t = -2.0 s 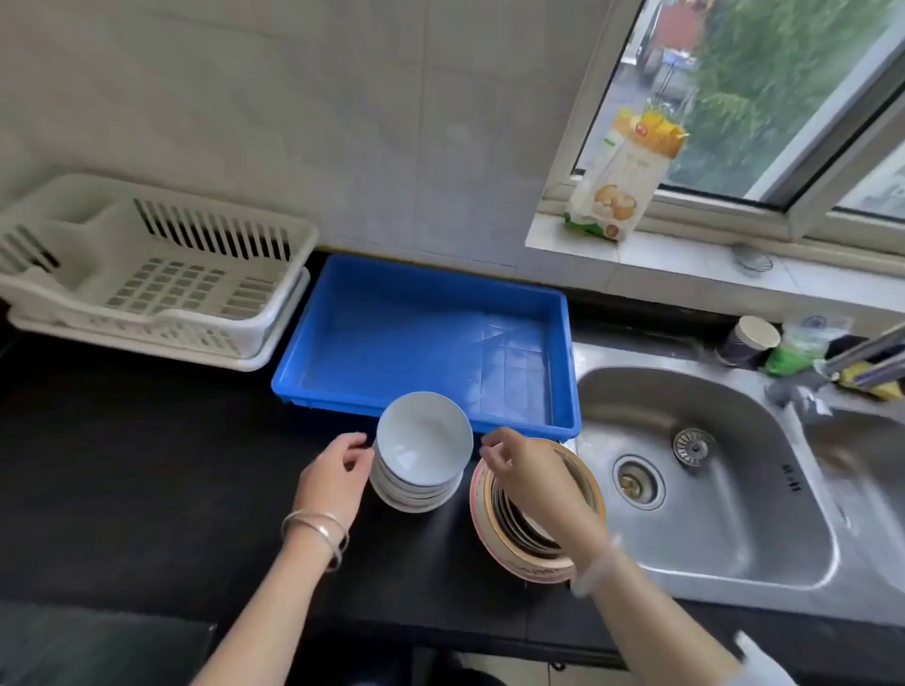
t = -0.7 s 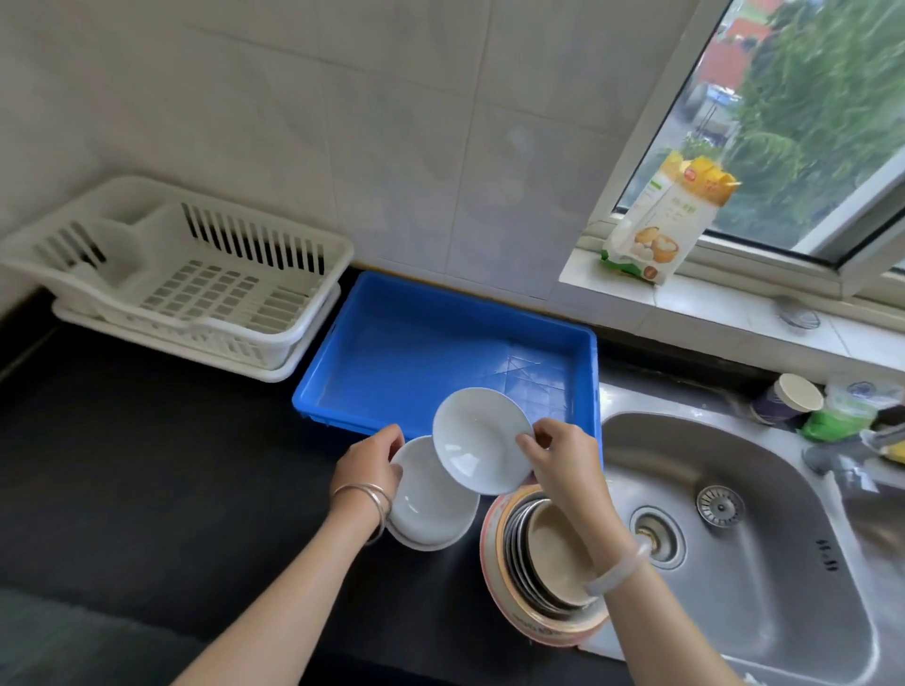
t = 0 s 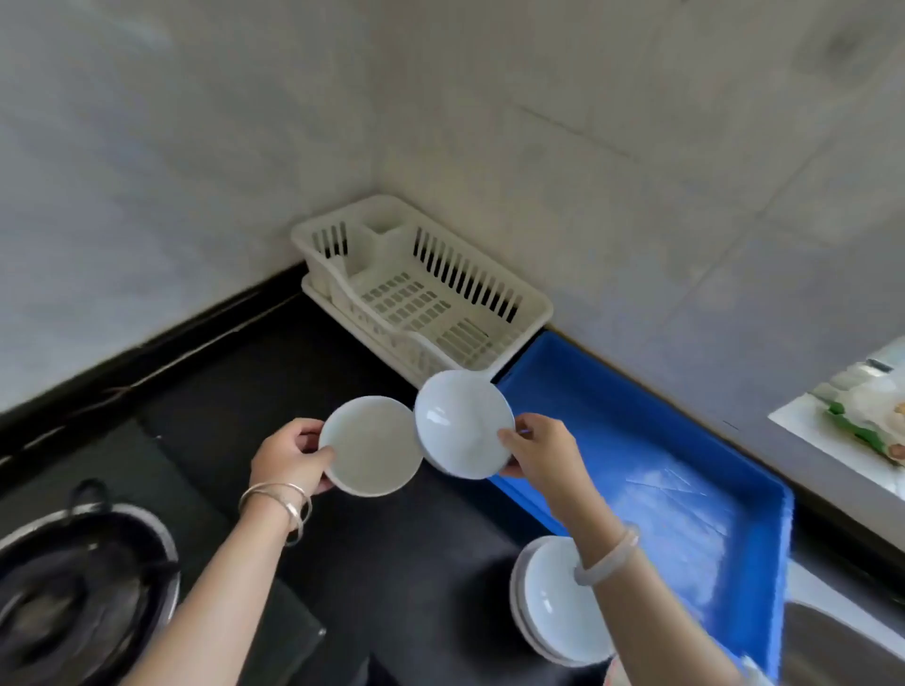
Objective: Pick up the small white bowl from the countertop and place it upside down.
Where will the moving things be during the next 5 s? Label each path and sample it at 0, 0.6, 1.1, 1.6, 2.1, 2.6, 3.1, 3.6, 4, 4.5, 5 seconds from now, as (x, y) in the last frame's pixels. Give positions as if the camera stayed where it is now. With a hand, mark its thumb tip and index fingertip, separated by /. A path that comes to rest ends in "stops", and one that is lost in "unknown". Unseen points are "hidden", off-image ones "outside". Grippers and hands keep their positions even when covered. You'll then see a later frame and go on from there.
small white bowl: (464, 423) (320, 347) (301, 341) (292, 329) (278, 315) stops
small white bowl: (371, 446) (243, 384) (230, 374) (228, 369) (216, 356) stops
small white bowl: (568, 600) (568, 600) (568, 600) (568, 600) (568, 600) (568, 600) (568, 600) (568, 600) (567, 592) (616, 581) (626, 556)
small white bowl: hidden hidden hidden hidden hidden hidden hidden hidden hidden (576, 619) (569, 571)
left hand: (328, 451)/(331, 427) (210, 400)/(198, 386) (200, 391)/(186, 379) (209, 386)/(195, 382) (199, 373)/(187, 373) (199, 379)/(185, 376) (360, 444)/(369, 436) (531, 575)/(529, 554) (528, 574)/(530, 555) (536, 568)/(532, 557) (517, 538)/(524, 528)
right hand: (506, 434)/(500, 443) (344, 361)/(347, 355) (322, 354)/(329, 347) (313, 345)/(325, 338) (295, 332)/(309, 326) (295, 328)/(303, 328) (438, 413)/(420, 415) (620, 588)/(614, 574) (625, 578)/(626, 591) (665, 583)/(672, 591) (676, 570)/(684, 580)

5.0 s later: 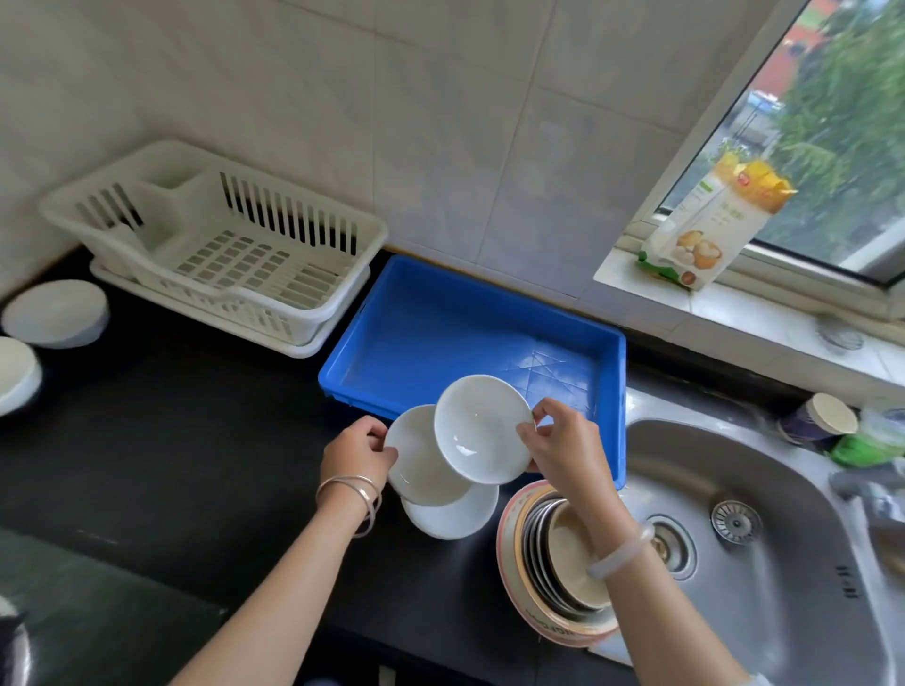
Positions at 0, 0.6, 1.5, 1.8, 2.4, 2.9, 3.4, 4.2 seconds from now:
small white bowl: (484, 429) (282, 383) (167, 360) (162, 357) (134, 345) stops
small white bowl: (426, 457) (194, 436) (58, 423) stops
small white bowl: (451, 506) (451, 506) (451, 506) (451, 506) (451, 506) (451, 506) (451, 506) (453, 484)
left hand: (390, 450)/(394, 439) (144, 460)/(136, 439) (29, 461)/(12, 450) (29, 458)/(18, 451) (36, 458)/(20, 453) (49, 462)/(36, 463) (256, 459)/(264, 447) (406, 495)/(406, 481)
right hand: (523, 423)/(528, 429) (319, 378)/(314, 365) (197, 365)/(204, 347) (191, 363)/(200, 349) (165, 351)/(184, 339) (172, 346)/(180, 346) (356, 392)/(342, 401) (494, 451)/(497, 449)

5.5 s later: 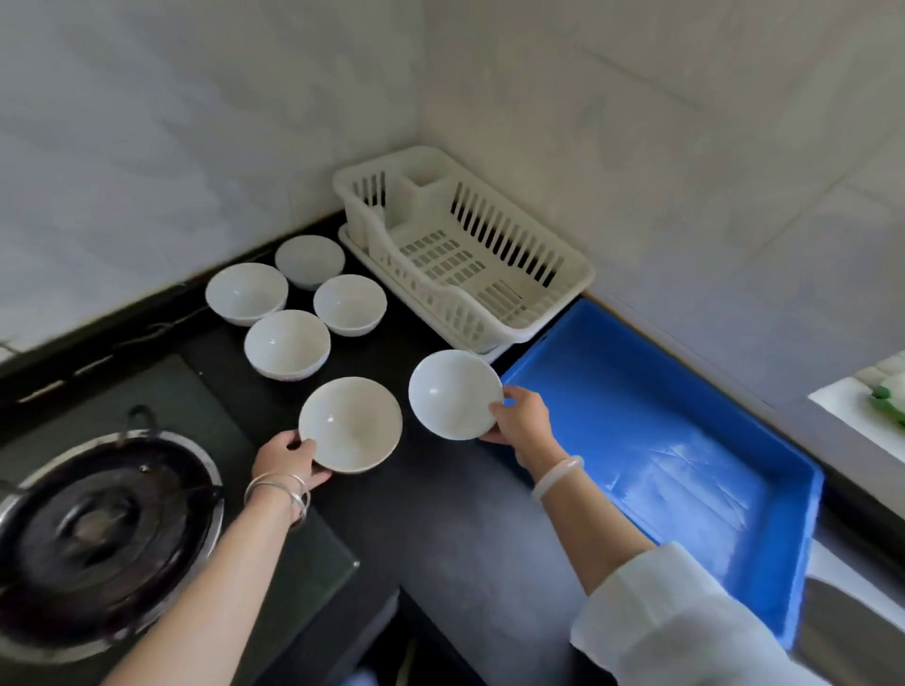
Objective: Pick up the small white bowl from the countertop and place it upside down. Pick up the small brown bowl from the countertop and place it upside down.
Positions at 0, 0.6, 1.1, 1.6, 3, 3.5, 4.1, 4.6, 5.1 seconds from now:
small white bowl: (455, 395) (410, 368) (400, 352) stops
white bowl with blue motif: (349, 424) (331, 411) (341, 408) (339, 405) (328, 397) stops
small brown bowl: hidden hidden hidden hidden outside outside outside (727, 568) (489, 443)
small brown bowl: hidden hidden hidden hidden hidden hidden outside (610, 549) (415, 479)
left hand: (312, 446)/(309, 432) (291, 433)/(288, 422) (301, 428)/(296, 417) (301, 427)/(300, 416) (703, 652)/(704, 634) (703, 654)/(702, 652) (714, 638)/(723, 654) (575, 528)/(577, 533) (376, 486)/(378, 488)
right hand: (492, 406)/(491, 391) (440, 385)/(441, 376) (429, 370)/(428, 363) (430, 370)/(429, 369) outside outside outside (756, 572)/(768, 582) (526, 448)/(529, 449)

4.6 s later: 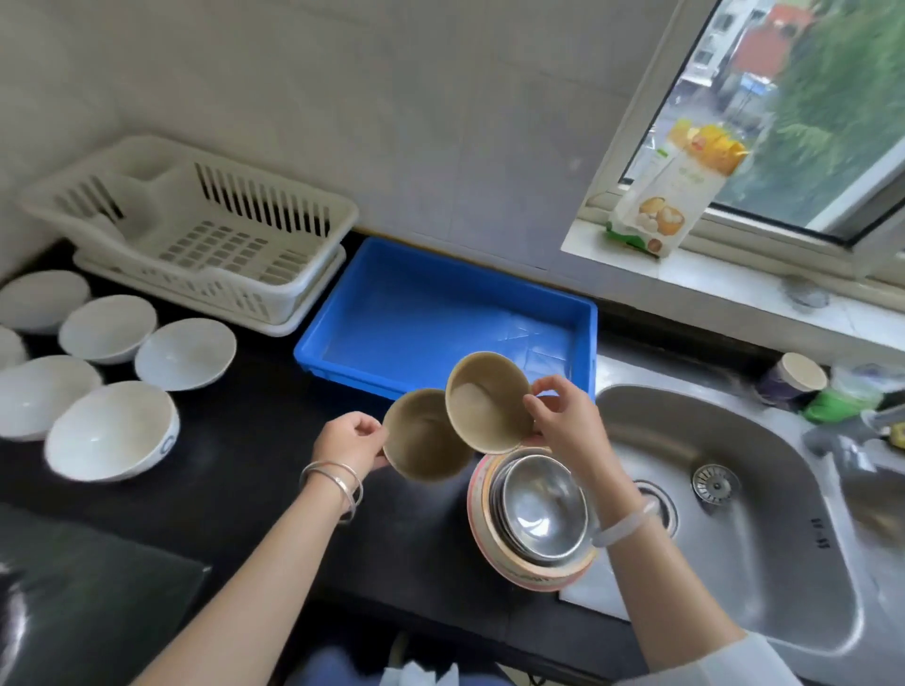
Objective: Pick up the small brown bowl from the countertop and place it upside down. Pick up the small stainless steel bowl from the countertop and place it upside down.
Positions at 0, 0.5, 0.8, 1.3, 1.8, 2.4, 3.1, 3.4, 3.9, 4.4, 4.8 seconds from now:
small brown bowl: (489, 402) (290, 397) (256, 390) stops
small brown bowl: (426, 436) (242, 463) (212, 469) (218, 470) (216, 468) (205, 467) stops
small stainless steel bowl: (543, 505) (543, 505) (543, 505) (543, 505) (543, 505) (543, 505) (550, 508) (568, 491) (588, 478) (531, 422) (395, 423)
stainless steel bowl: hidden hidden hidden hidden hidden hidden hidden (536, 535) (543, 521) (458, 454) (333, 486)
left hand: (385, 432)/(386, 435) (192, 487)/(192, 487) (163, 495)/(161, 495) (167, 494)/(162, 487) (160, 495)/(154, 482) (402, 467)/(409, 454) (506, 484)/(509, 471) (502, 474)/(504, 463) (510, 487)/(515, 486) (417, 450)/(416, 444) (286, 500)/(286, 488)
right hand: (525, 396)/(528, 399) (335, 387)/(335, 386) (296, 391)/(295, 385) (286, 394)/(288, 386) (295, 381)/(298, 386) (486, 417)/(476, 421) (579, 489)/(586, 490) (599, 479)/(610, 488) (619, 475)/(628, 478) (566, 421)/(563, 416) (434, 411)/(429, 409)

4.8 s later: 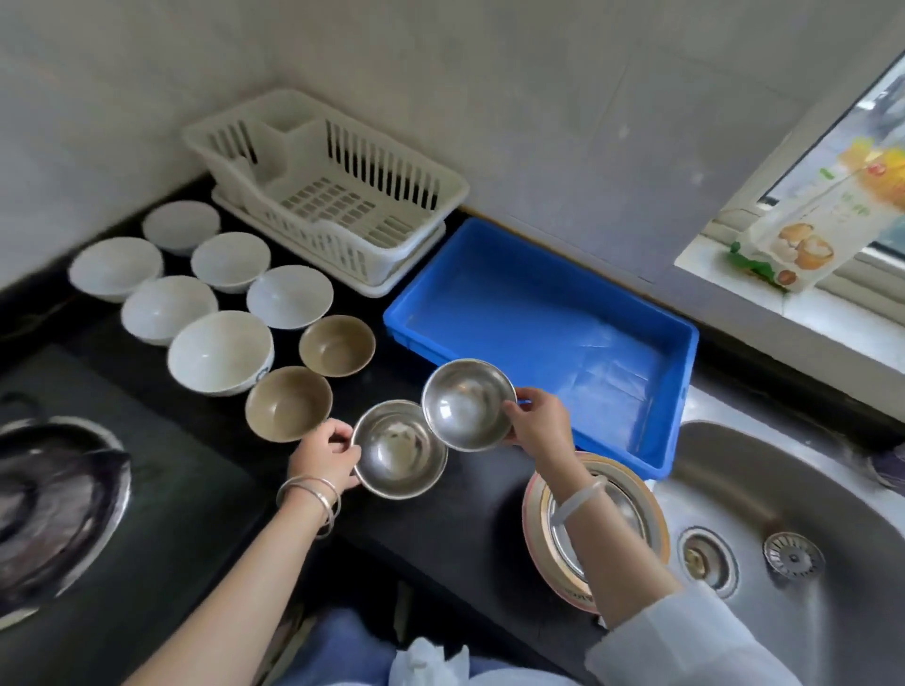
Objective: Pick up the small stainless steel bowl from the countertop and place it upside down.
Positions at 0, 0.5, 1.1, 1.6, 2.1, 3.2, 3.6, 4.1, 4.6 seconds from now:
small stainless steel bowl: (470, 405) (414, 393) (394, 388) stops
stainless steel bowl: (399, 450) (356, 462) (352, 462) (350, 461) (343, 460) stops
small stainless steel bowl: (600, 533) (600, 533) (600, 533) (600, 533) (600, 533) (617, 530) (623, 528) (651, 526) (679, 530)
stainless steel bowl: hidden hidden hidden hidden hidden hidden (578, 541) (586, 531) (593, 523)
left hand: (355, 451)/(358, 440) (312, 465)/(314, 455) (304, 460)/(307, 455) (292, 455)/(295, 441) (474, 447)/(480, 437) (562, 499)/(563, 475) (561, 498)/(562, 475) (560, 487)/(567, 455) (581, 463)/(580, 462)
right hand: (508, 402)/(503, 398) (449, 397)/(446, 393) (425, 394)/(426, 389) (439, 396)/(438, 392) (584, 457)/(580, 450) (655, 530)/(661, 530) (664, 528)/(666, 533) (688, 532)/(695, 544) (712, 536)/(724, 544)

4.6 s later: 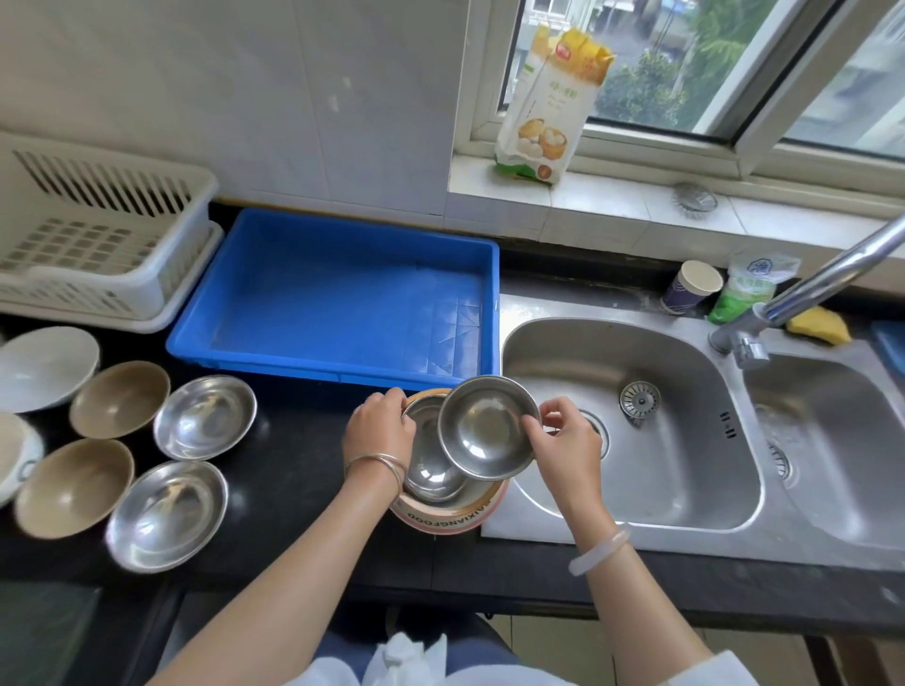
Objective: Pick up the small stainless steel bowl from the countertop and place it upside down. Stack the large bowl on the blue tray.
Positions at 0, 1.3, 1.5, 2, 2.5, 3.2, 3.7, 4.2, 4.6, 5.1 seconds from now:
small stainless steel bowl: (489, 427) (306, 416) (305, 416) (301, 412) stops
stainless steel bowl: (431, 455) (296, 512) (295, 513) (293, 512) (290, 513) (277, 510) stops
large orange-rimmed white bowl: (444, 455) (444, 455) (444, 455) (444, 455) (444, 455) (437, 454) (410, 452) (467, 434) (544, 483) (549, 511)
left hand: (403, 407)/(404, 406) (238, 488)/(250, 481) (238, 484)/(254, 474) (228, 487)/(253, 461) (248, 456)/(263, 448) (389, 446)/(390, 446) (353, 419)/(361, 419) (412, 402)/(421, 399) (494, 439)/(494, 437) (504, 468)/(503, 464)
right hand: (528, 418)/(535, 420) (357, 402)/(351, 406) (355, 406)/(346, 411) (343, 406)/(339, 400) (352, 386)/(351, 400) (490, 429)/(489, 433) (468, 445)/(469, 449) (535, 444)/(534, 455) (610, 495)/(607, 508) (610, 521)/(607, 538)

